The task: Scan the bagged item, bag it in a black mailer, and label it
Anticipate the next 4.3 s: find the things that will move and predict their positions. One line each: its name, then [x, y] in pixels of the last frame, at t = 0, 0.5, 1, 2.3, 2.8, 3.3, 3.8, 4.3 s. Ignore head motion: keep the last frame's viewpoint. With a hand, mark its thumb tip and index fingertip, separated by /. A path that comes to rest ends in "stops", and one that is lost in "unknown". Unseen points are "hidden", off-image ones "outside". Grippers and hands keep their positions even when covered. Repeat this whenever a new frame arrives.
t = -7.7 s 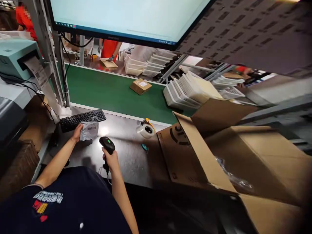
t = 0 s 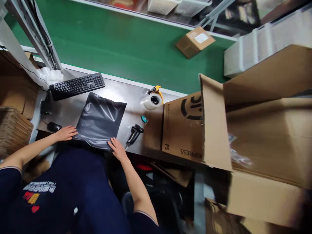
black plastic mailer: [100, 121] [103, 114] [104, 113] [109, 114] stops
white shipping label: hidden hidden hidden outside outside outside [107, 114] [106, 116]
left hand: [72, 136]/[77, 134] [83, 103]/[84, 108] [89, 103]/[86, 101] outside outside [18, 23]/[19, 24] [100, 112]/[96, 115] [102, 120]/[105, 114]
right hand: [115, 151]/[107, 142] [122, 120]/[119, 124] unknown

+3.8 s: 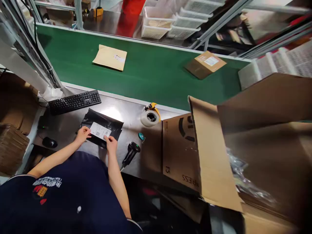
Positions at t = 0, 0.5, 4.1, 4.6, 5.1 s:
left hand: [93, 129]/[89, 131] [96, 136]/[100, 130] [82, 125]/[83, 122] [81, 119]/[80, 124] [86, 125]/[85, 123]
right hand: [104, 135]/[105, 138] [98, 138]/[103, 132] [93, 144]/[86, 135] [95, 129]/[96, 130] [92, 131]/[92, 135]

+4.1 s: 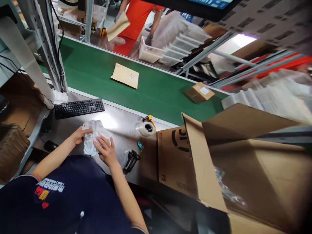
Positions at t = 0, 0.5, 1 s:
left hand: [93, 131]/[92, 128] [91, 124]/[89, 130] [92, 131]/[91, 129]
right hand: [100, 151]/[95, 142] [104, 135]/[103, 137] [97, 138]/[96, 141]

